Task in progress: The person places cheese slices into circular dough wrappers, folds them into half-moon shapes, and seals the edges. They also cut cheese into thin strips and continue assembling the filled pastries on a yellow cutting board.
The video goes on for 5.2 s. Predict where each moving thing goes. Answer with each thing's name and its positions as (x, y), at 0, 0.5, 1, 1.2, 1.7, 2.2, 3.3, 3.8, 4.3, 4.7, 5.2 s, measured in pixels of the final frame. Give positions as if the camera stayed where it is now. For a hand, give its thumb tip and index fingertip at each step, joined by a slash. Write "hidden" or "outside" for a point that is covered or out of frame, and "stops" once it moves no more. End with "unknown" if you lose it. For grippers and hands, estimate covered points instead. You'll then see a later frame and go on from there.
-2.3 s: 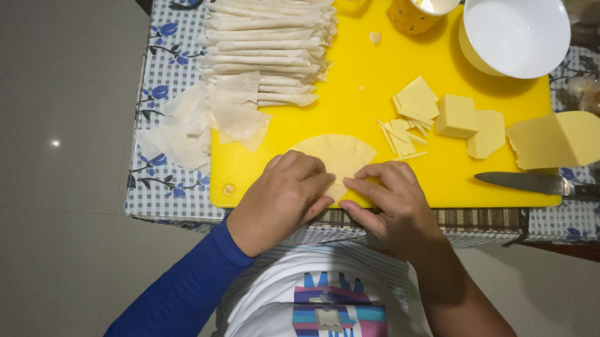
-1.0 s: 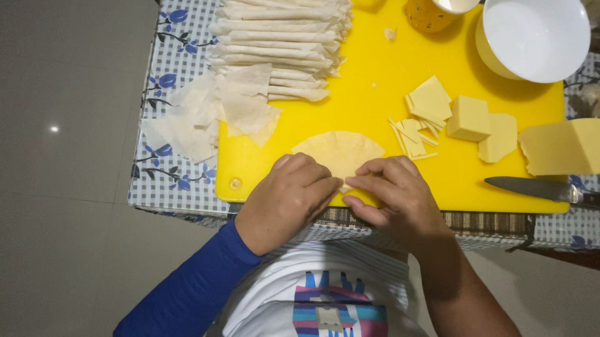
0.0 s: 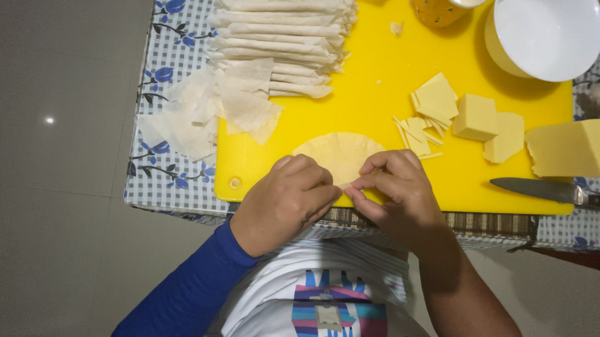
left hand: (331, 206)/(335, 196) (336, 204)/(335, 194) (336, 202)/(334, 192) (337, 197)/(334, 188) (338, 195)/(332, 188) (337, 197)/(333, 188) (339, 196)/(334, 184) (332, 197)/(331, 185) (347, 234)/(344, 185) (355, 229)/(344, 180) (357, 223)/(345, 179)
right hand: (350, 195)/(357, 185) (350, 198)/(357, 185) (350, 200)/(350, 186) (350, 199)/(351, 185) (350, 198)/(350, 184) (349, 197)/(351, 185) (351, 195)/(350, 183) (348, 193)/(350, 181) (351, 196)/(351, 181) (374, 187)/(371, 157) (375, 186)/(374, 153)

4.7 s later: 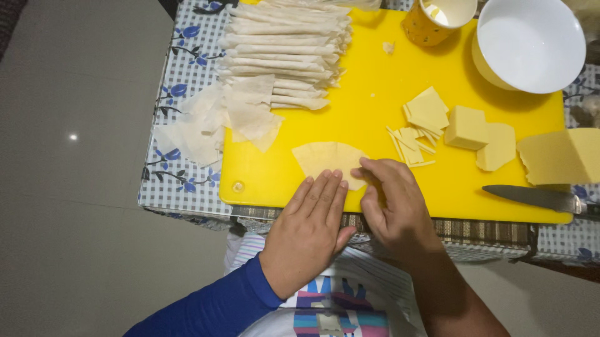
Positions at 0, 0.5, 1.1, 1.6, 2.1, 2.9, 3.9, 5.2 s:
left hand: (353, 231)/(341, 184) (354, 225)/(342, 183) (351, 234)/(343, 189) (358, 229)/(346, 181) (361, 226)/(346, 173) (371, 227)/(349, 163) (378, 219)/(352, 142) (355, 233)/(339, 175)
right hand: (369, 190)/(365, 162) (371, 189)/(369, 158) (373, 184)/(365, 160) (373, 182)/(364, 160) (375, 184)/(365, 161) (387, 186)/(378, 162) (375, 182)/(377, 168) (484, 131)/(494, 115)

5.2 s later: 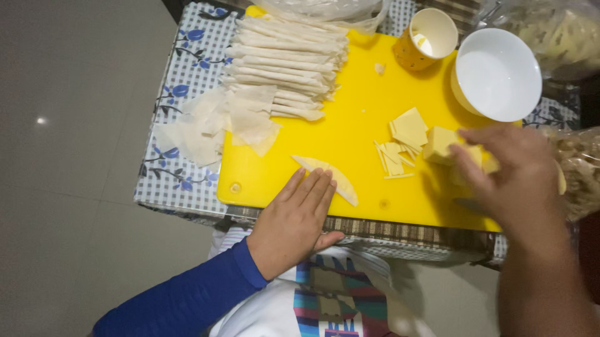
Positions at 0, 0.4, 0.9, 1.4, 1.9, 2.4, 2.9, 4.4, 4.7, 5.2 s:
thin fan-shaped dough wrapper: (328, 176) (331, 181) (329, 178) (322, 179) (330, 176) (332, 170) (344, 157) (291, 30) hidden hidden
thin fan-shaped dough wrapper: (253, 130) (253, 130) (253, 130) (253, 130) (253, 130) (253, 130) (253, 130) (253, 130) (253, 130) (260, 113)
left hand: (340, 236)/(328, 181) (343, 239)/(330, 183) (338, 239)/(330, 185) (336, 237)/(332, 190) (342, 234)/(335, 181) (359, 232)/(343, 162) (383, 210)/(364, 135) (275, 50)/(279, 30) (224, 81)/(226, 67) (249, 106)/(250, 101)
right hand: (457, 151)/(466, 137) (468, 115)/(482, 97) (449, 159)/(459, 118) (328, 228)/(315, 164) (357, 257)/(358, 184) (391, 216)/(390, 173) (408, 211)/(397, 176) (398, 190)/(399, 173) stops

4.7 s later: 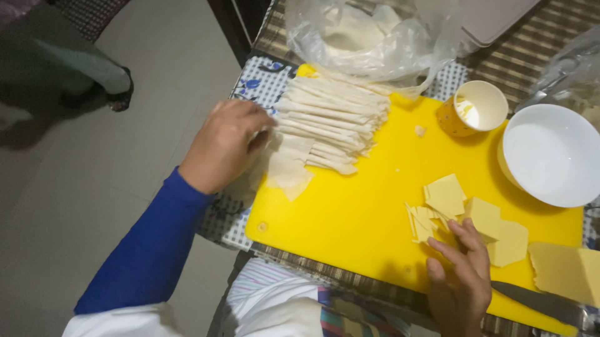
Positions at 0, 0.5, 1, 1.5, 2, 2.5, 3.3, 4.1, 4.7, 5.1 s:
thin fan-shaped dough wrapper: (288, 176) (295, 169) (359, 214) (362, 226) (363, 226) (362, 229) (360, 231) (360, 230) stops
thin cheese strip: (431, 247) (431, 247) (431, 247) (431, 247) (430, 244) (423, 251) (422, 252) (356, 254) hidden hidden
left hand: (268, 138)/(271, 126) (287, 163)/(289, 156) (361, 258)/(360, 245) (351, 274)/(354, 242) (343, 260)/(345, 234) (338, 253)/(340, 235) (334, 252)/(338, 239) (344, 264)/(349, 252) (351, 270)/(352, 254) (350, 264)/(357, 250)
right hand: (429, 258)/(433, 242) (429, 255)/(432, 241) (455, 251)/(469, 239) (444, 252)/(453, 241) (439, 255)/(446, 244) (435, 265)/(443, 251) (434, 264)/(439, 250) (366, 268)/(373, 252) (367, 263)/(369, 254) (366, 262)/(369, 255)

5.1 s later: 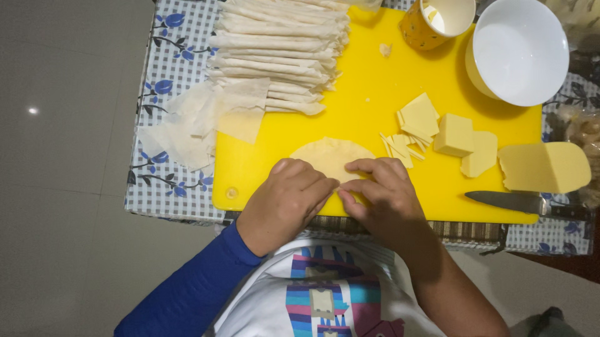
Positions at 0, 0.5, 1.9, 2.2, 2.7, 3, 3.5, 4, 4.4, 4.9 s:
left hand: (328, 203)/(334, 186) (328, 204)/(328, 193) (329, 197)/(325, 187) (328, 197)/(326, 187) (327, 197)/(326, 188) (328, 196)/(326, 186) (325, 194)/(327, 180) (328, 223)/(335, 186) (337, 222)/(337, 180) (345, 215)/(339, 172)
right hand: (343, 196)/(346, 188) (344, 195)/(347, 186) (342, 198)/(341, 188) (341, 198)/(341, 187) (341, 196)/(340, 186) (341, 197)/(339, 187) (339, 194)/(341, 185) (341, 197)/(341, 184) (360, 195)/(365, 169) (368, 189)/(371, 164)

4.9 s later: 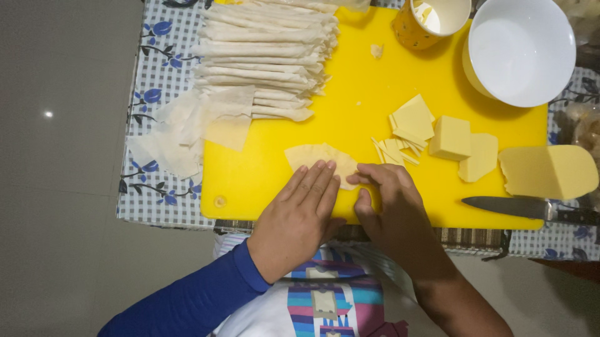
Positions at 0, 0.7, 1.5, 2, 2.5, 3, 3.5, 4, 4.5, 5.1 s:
left hand: (339, 221)/(332, 177) (343, 229)/(334, 173) (350, 231)/(339, 161) (357, 232)/(342, 152) (346, 227)/(337, 151) (311, 227)/(323, 192) (329, 225)/(331, 184) (336, 227)/(332, 182) stops
right hand: (361, 195)/(364, 169) (362, 188)/(362, 167) (379, 184)/(384, 161) (353, 185)/(362, 168) (337, 183)/(349, 170) (332, 196)/(346, 179) (488, 135)/(504, 106) (477, 86)/(489, 70) (360, 234)/(337, 167) (375, 260)/(352, 186)

